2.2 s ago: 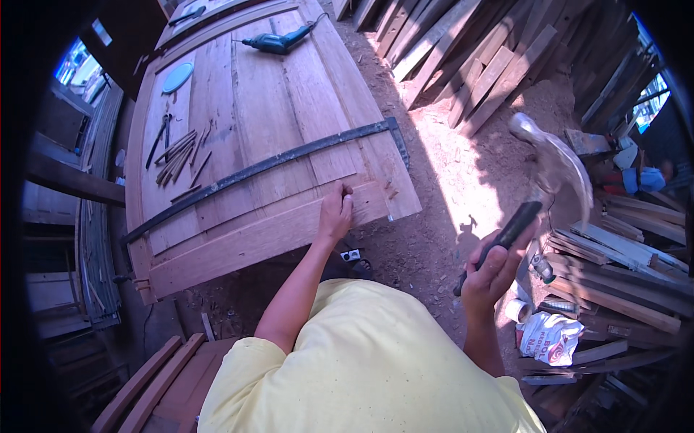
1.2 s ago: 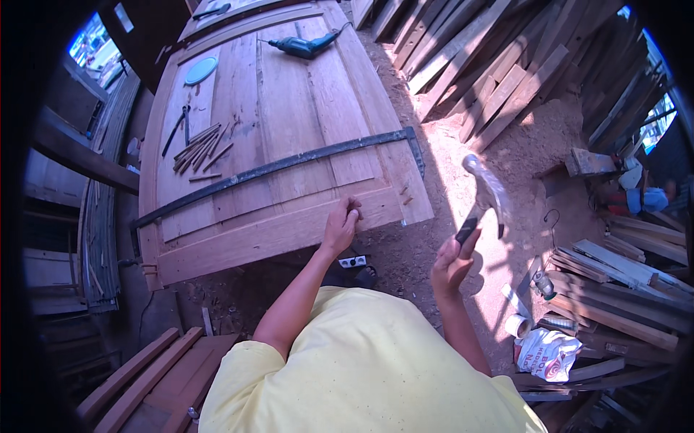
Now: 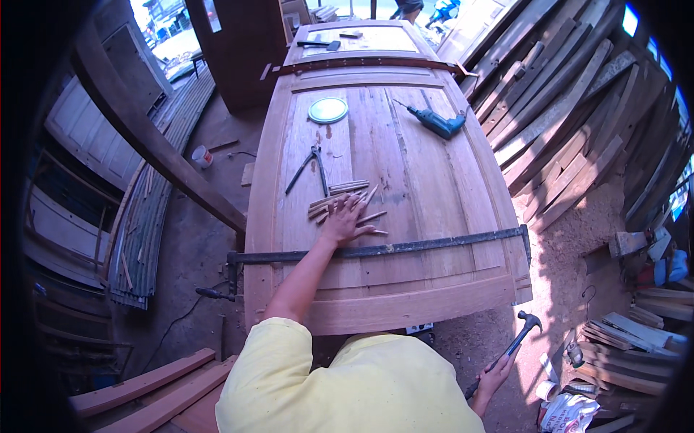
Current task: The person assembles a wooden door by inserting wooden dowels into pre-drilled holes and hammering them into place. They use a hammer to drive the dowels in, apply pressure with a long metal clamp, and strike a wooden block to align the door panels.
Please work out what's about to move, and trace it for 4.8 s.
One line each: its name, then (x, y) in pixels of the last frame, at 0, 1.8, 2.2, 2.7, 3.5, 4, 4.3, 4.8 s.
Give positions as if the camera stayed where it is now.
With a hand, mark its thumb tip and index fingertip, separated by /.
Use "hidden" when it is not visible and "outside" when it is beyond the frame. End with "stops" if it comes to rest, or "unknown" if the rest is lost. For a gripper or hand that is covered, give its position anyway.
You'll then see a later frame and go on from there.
claw hammer with black handle: (513, 345) (369, 303) (275, 286) (231, 245) (184, 239) (196, 208) (202, 193) (211, 175)
small bunch of wooden dowels: (345, 208) (216, 346) (163, 353) (159, 378) (124, 279) (128, 222) (121, 207) (144, 155)
left hand: (371, 227)/(364, 201) (221, 339)/(227, 343) (165, 351)/(170, 350) (159, 375)/(163, 372) (127, 278)/(130, 283) (129, 222)/(131, 223) (125, 202)/(127, 204) (146, 154)/(147, 156)
right hand: (508, 355)/(519, 347) (376, 334)/(383, 320) (276, 312)/(285, 301) (224, 254)/(233, 247) (178, 242)/(187, 244) (225, 265)/(234, 265) (204, 240)/(209, 245) (206, 175)/(212, 177)

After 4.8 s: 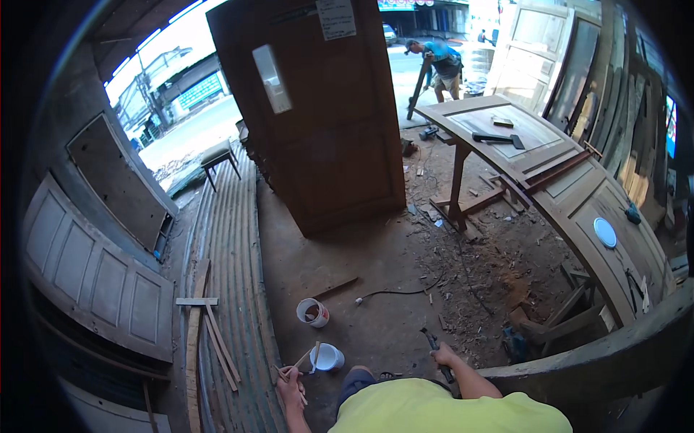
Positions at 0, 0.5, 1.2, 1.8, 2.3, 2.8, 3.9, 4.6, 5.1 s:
claw hammer with black handle: (437, 350) (462, 293) (563, 230) (573, 199) (559, 183) (535, 159) (556, 150) (558, 189) (585, 194)
small bunch of wooden dowels: (294, 373) (353, 236) (474, 161) (498, 159) (509, 168) (465, 174) (460, 213) (521, 172) (557, 207)
wooden dowel: hidden hidden hidden hidden hidden hidden hidden (540, 163) (561, 204)
left hand: (295, 369)/(293, 370) (356, 233)/(353, 236) (482, 163)/(478, 163) (505, 157)/(500, 161) (512, 170)/(510, 165) (474, 172)/(467, 170) (455, 205)/(459, 206) (529, 169)/(525, 171) (558, 214)/(557, 214)
right hand: (429, 353)/(436, 351) (455, 301)/(465, 293) (555, 231)/(562, 234) (569, 199)/(571, 201) (559, 186)/(558, 185) (538, 165)/(536, 152) (548, 165)/(550, 150) (561, 193)/(560, 185) (585, 201)/(589, 195)

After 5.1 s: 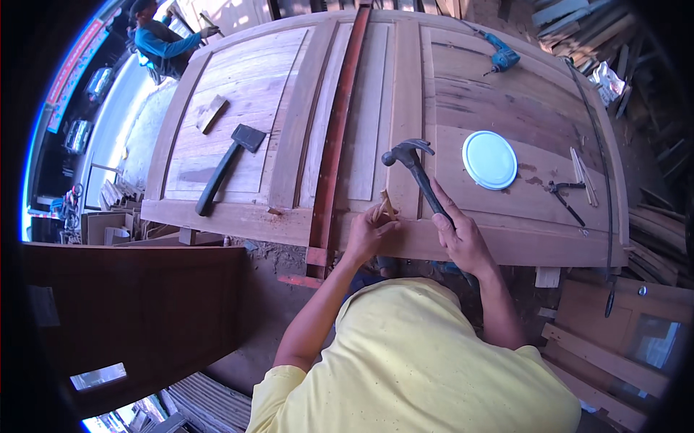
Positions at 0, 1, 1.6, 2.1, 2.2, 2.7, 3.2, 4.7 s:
claw hammer with black handle: (427, 193) (432, 242) (472, 248) (483, 260) (421, 249) (420, 268) (455, 275) (451, 191)
small bunch of wooden dowels: (385, 206) (403, 223) (391, 225) (334, 212) (331, 212) (329, 207) (326, 206) hidden
wooden dowel: (389, 211) (411, 218) (400, 214) (401, 223) stops
left hand: (396, 222)/(394, 216) (399, 227)/(401, 217) (397, 231)/(397, 214) (343, 209)/(345, 202) (341, 208)/(343, 202) (337, 204)/(340, 195) (335, 211)/(338, 201) (385, 252)/(390, 255)
right hand: (437, 216)/(436, 181) (451, 262)/(445, 232) (459, 283)/(468, 251) (462, 276)/(474, 247) (444, 267)/(442, 233) (454, 263)/(455, 228) (487, 256)/(505, 212) (459, 207)/(463, 189)

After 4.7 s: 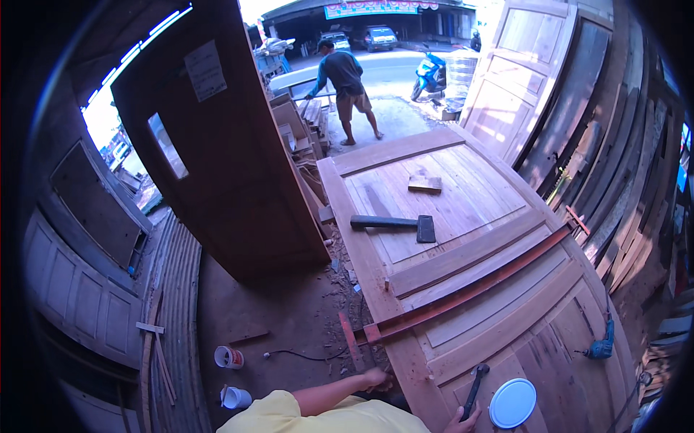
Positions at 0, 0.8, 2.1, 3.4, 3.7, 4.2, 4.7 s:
claw hammer with black handle: (473, 393) (470, 396) (468, 397) (447, 414) stops
small bunch of wooden dowels: hidden (423, 307) (485, 328) (223, 306) (204, 321) (209, 335) (213, 347)
left hand: (395, 378)/(394, 383) (427, 301)/(437, 302) (490, 329)/(493, 335) (224, 304)/(230, 306) (205, 316)/(212, 317) (194, 371)/(195, 375) (211, 350)/(213, 351)
right hand: (463, 407)/(479, 401) (464, 414)/(476, 409) (458, 404)/(469, 404) (318, 360)/(341, 349) (287, 351)/(298, 342) (285, 421)/(289, 418) outside

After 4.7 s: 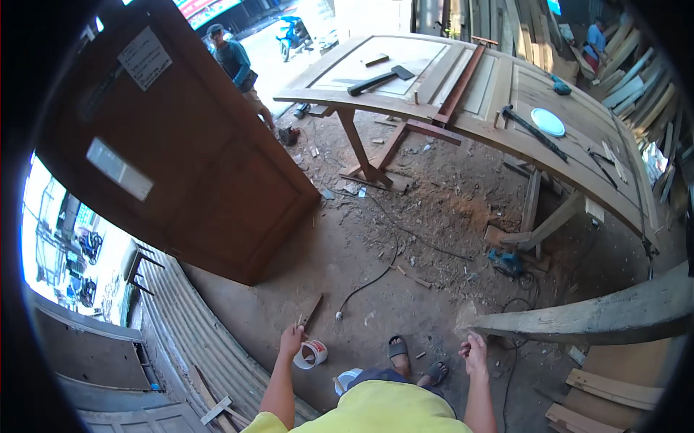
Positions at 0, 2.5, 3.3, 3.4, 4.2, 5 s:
small bunch of wooden dowels: (299, 324) (590, 83) (540, 373) (548, 375) (630, 365) (671, 214)
left hand: (300, 329)/(302, 331) (561, 91)/(569, 91) (542, 380)/(540, 377) (551, 381)/(550, 377) (653, 289)/(654, 277) (653, 221)/(650, 220)
right hand: (468, 336)/(467, 331) (448, 353)/(452, 351) (527, 398)/(530, 386) (531, 397)/(534, 384) (628, 365)/(624, 369) (670, 214)/(669, 219)

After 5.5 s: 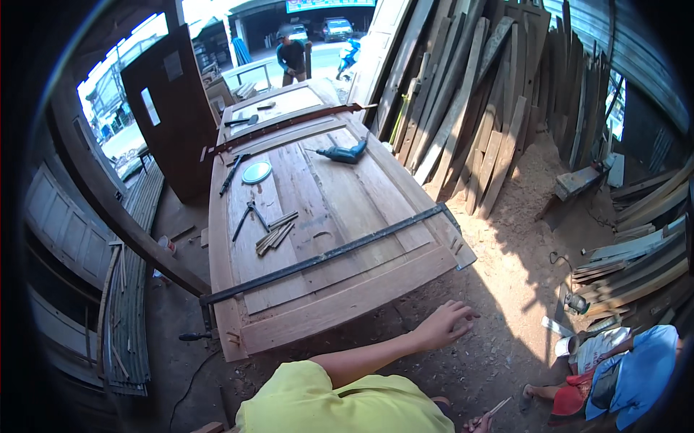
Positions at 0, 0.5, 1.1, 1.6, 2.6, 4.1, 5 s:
claw hammer with black handle: (231, 174) (231, 174) (231, 174) (231, 174) (231, 174) (366, 93) (361, 87)
small bunch of wooden dowels: (494, 410) (532, 292) (497, 178) (417, 146) (319, 196) (339, 124) (349, 125)
left hand: (469, 327)/(477, 315) (532, 284)/(541, 267) (498, 180)/(497, 183) (418, 143)/(415, 145) (326, 195)/(323, 199) (342, 120)/(340, 123) (351, 124)/(346, 122)
right hand: (475, 418)/(477, 416) (536, 296)/(531, 292) (514, 184)/(513, 186) (437, 128)/(435, 130) (293, 144)/(288, 150) (372, 101)/(370, 102) (370, 97)/(361, 91)

